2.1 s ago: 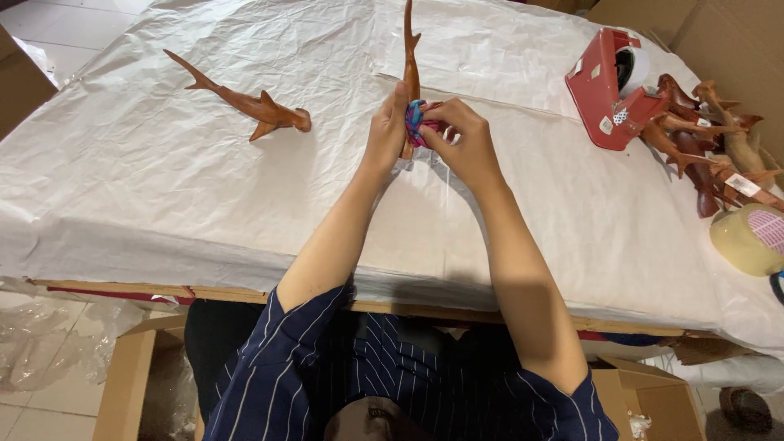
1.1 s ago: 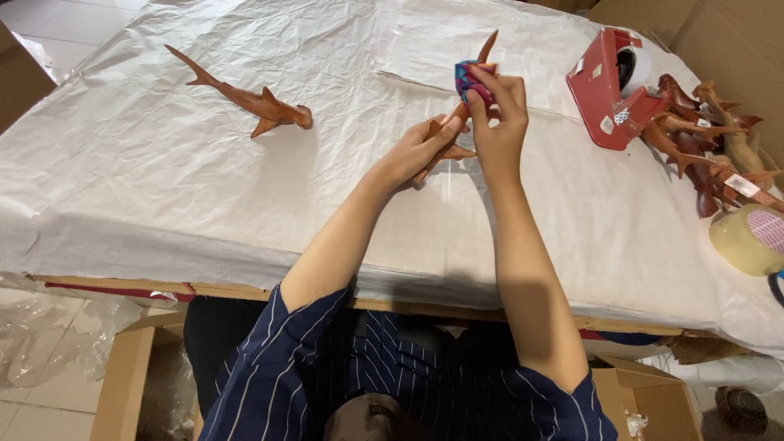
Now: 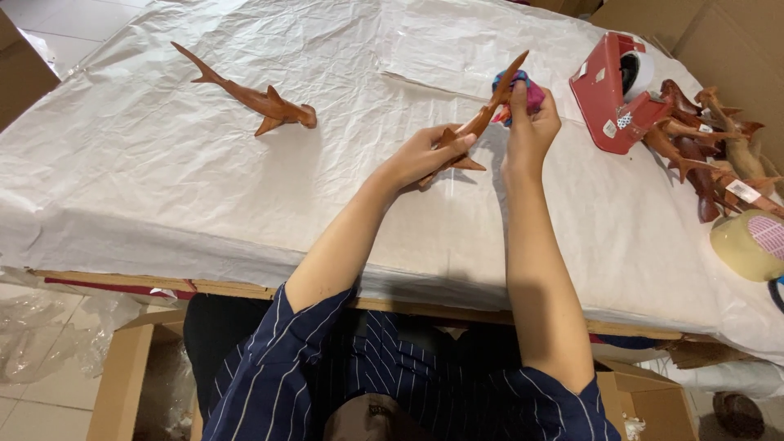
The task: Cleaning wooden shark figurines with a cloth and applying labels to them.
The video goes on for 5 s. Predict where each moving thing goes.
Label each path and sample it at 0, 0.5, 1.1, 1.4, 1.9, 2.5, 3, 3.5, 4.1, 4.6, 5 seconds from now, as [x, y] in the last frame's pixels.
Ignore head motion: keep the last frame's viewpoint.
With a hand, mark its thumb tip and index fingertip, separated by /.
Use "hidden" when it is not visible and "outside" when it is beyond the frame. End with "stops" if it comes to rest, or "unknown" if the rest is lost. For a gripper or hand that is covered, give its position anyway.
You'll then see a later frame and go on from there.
wooden hammerhead shark figurine: [473, 127] [478, 117] [453, 98] [429, 98] [423, 106] [421, 109] [417, 111] [397, 99] [437, 88] [418, 97] [412, 94]
multicolored cleaning cloth: [516, 96] [542, 88] [509, 96] [480, 103] [483, 114] [455, 126] [453, 131] [497, 95] [449, 141] [458, 121] [452, 119]
left hand: [475, 139]/[477, 141] [464, 122]/[458, 111] [414, 87]/[392, 77] [383, 76]/[381, 70] [402, 82]/[385, 69] [421, 88]/[410, 75] [408, 82]/[392, 69] [373, 73]/[358, 66] [416, 87]/[408, 76] [436, 96]/[427, 91] [431, 91]/[421, 87]
right hand: [521, 80]/[519, 91] [574, 84]/[548, 94] [508, 86]/[506, 91] [479, 101]/[475, 100] [458, 118]/[461, 116] [442, 122]/[451, 146] [445, 131]/[438, 137] [492, 97]/[488, 91] [443, 120]/[430, 138] [441, 116]/[452, 130] [437, 117]/[452, 127]

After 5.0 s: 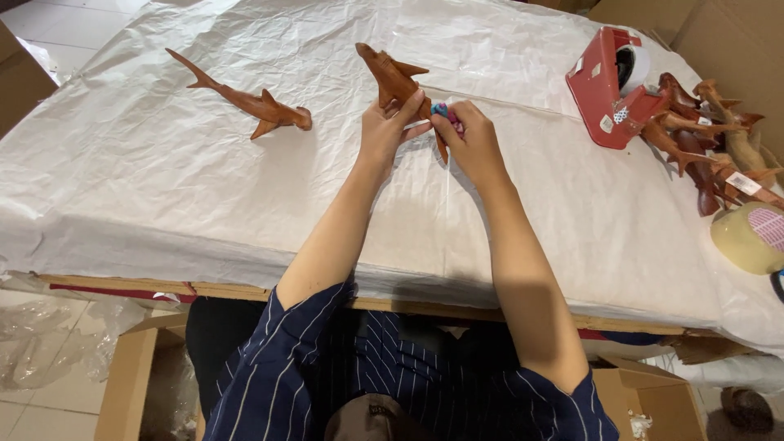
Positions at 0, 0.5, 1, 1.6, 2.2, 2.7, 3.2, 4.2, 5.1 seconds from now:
wooden hammerhead shark figurine: [405, 93] [388, 86] [414, 97] [443, 105] [430, 100] [442, 106] [440, 116] [439, 109] [418, 91]
multicolored cleaning cloth: [447, 118] [489, 100] [446, 116] [468, 109] [449, 122] [486, 101] [452, 100] [447, 106] [442, 106]
left hand: [424, 90]/[414, 86] [399, 79]/[396, 76] [433, 103]/[426, 98] [449, 114]/[442, 98] [428, 98]/[417, 94] [444, 123]/[434, 91] [446, 112]/[440, 94] [449, 117]/[440, 86] [423, 98]/[410, 86]
right hand: [432, 116]/[447, 126] [487, 84]/[483, 111] [435, 114]/[434, 102] [450, 104]/[458, 93] [433, 125]/[434, 112] [486, 85]/[486, 80] [446, 119]/[443, 97] [449, 102]/[444, 85] [445, 108]/[440, 82]

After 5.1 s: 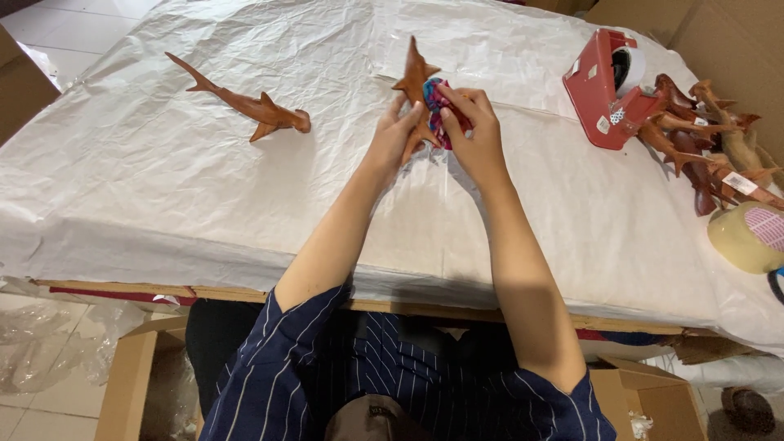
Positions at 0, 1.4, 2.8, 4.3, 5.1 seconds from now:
wooden hammerhead shark figurine: [416, 94] [406, 89] [442, 99] [467, 127] [451, 105]
multicolored cleaning cloth: [441, 109] [428, 133] [464, 107] [516, 97] [487, 94]
left hand: [421, 101]/[409, 89] [396, 87]/[406, 88] [440, 113]/[436, 101] [460, 152]/[465, 129] [449, 118]/[453, 104]
right hand: [444, 111]/[438, 85] [434, 133]/[421, 118] [464, 105]/[464, 76] [513, 88]/[518, 82] [481, 94]/[485, 91]

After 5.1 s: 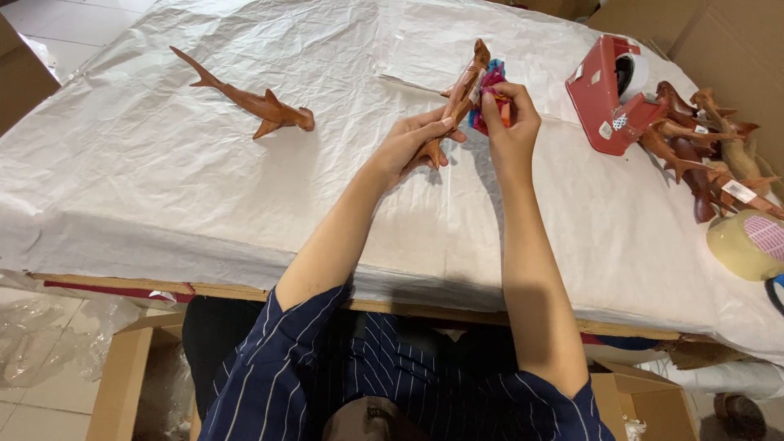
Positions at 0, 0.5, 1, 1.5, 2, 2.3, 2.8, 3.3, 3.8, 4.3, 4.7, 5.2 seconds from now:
wooden hammerhead shark figurine: [456, 107] [457, 111] [449, 102] [450, 102] [458, 108] [465, 118] [468, 119] [454, 109] [468, 133] [475, 142] [495, 129] [496, 123]
multicolored cleaning cloth: [491, 97] [499, 102] [476, 110] [479, 107] [502, 101] [512, 102] [513, 112] [521, 98] [522, 102] [546, 111] [570, 117] [561, 126]
left hand: [453, 120]/[457, 106] [456, 130]/[453, 108] [451, 120]/[445, 99] [455, 119]/[443, 94] [449, 121]/[449, 101] [453, 126]/[466, 110] [456, 129]/[452, 157] [445, 121]/[450, 104] [464, 142]/[460, 128] [471, 151]/[466, 127] [466, 124]/[449, 119] [476, 154]/[465, 126]
right hand: [486, 96]/[490, 94] [502, 91]/[514, 91] [482, 93]/[469, 94] [469, 97]/[473, 107] [510, 82]/[501, 92] [492, 91]/[493, 82] [505, 86]/[501, 89] [537, 87]/[546, 63] [507, 83]/[507, 96] [540, 82]/[537, 126] [578, 92]/[552, 117] [570, 89]/[541, 108]

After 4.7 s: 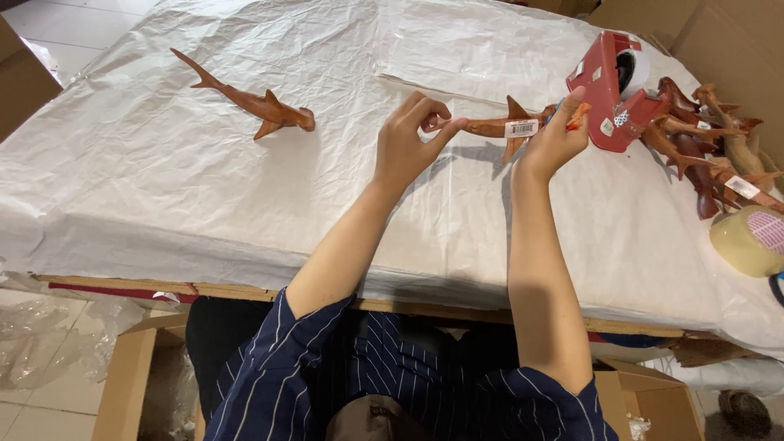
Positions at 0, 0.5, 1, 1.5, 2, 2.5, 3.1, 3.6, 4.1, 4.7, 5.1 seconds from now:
wooden hammerhead shark figurine: [496, 127] [497, 122] [445, 104] [434, 105] [431, 103] [443, 114] [432, 102] [472, 91] [467, 91] [470, 91] [476, 96]
multicolored cleaning cloth: [572, 115] [563, 124] [524, 109] [512, 104] [473, 109] [486, 111] [471, 115] [511, 104] [505, 107] [507, 112] [508, 117]
left hand: [467, 122]/[450, 118] [477, 153]/[466, 125] [445, 102]/[447, 107] [440, 101]/[444, 100] [440, 95]/[439, 90] [453, 104]/[450, 105] [438, 100]/[439, 98] [470, 134]/[464, 122] [463, 133]/[457, 130] stops
right hand: [580, 90]/[554, 115] [572, 86]/[543, 106] [524, 81]/[511, 115] [529, 81]/[511, 98] [439, 106]/[444, 117] [461, 94]/[473, 123] [447, 112]/[455, 114] [490, 90]/[501, 105] [481, 91]/[496, 110] [482, 89]/[493, 110] [495, 86]/[506, 119]

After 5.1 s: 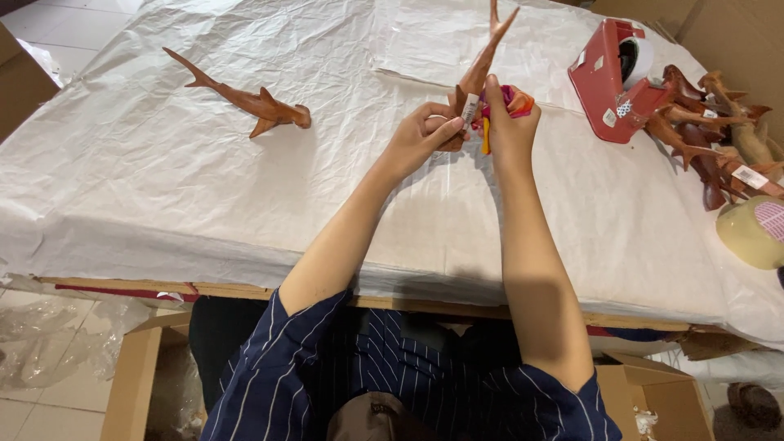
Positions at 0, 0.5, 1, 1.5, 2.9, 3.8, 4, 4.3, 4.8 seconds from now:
wooden hammerhead shark figurine: [472, 86] [475, 93] [457, 124] [436, 113] [432, 156] [418, 160] [416, 159] [423, 159] [412, 147]
multicolored cleaning cloth: [505, 107] [532, 89] [466, 112] [450, 109] [454, 106] [449, 114] [456, 115] [466, 107] [460, 106]
left hand: [460, 121]/[457, 120] [458, 128]/[443, 105] [446, 137]/[444, 109] [440, 121]/[435, 90] [434, 106]/[448, 110] [442, 124]/[446, 109] [441, 126]/[439, 99] [449, 126]/[445, 105] [423, 100]/[421, 89]
right hand: [491, 76]/[503, 109] [544, 69]/[534, 88] [440, 115]/[453, 113] [449, 116]/[441, 94] [444, 107]/[439, 95] [436, 114]/[438, 105] [434, 118]/[438, 99] [442, 103]/[450, 94] [471, 83]/[466, 121]

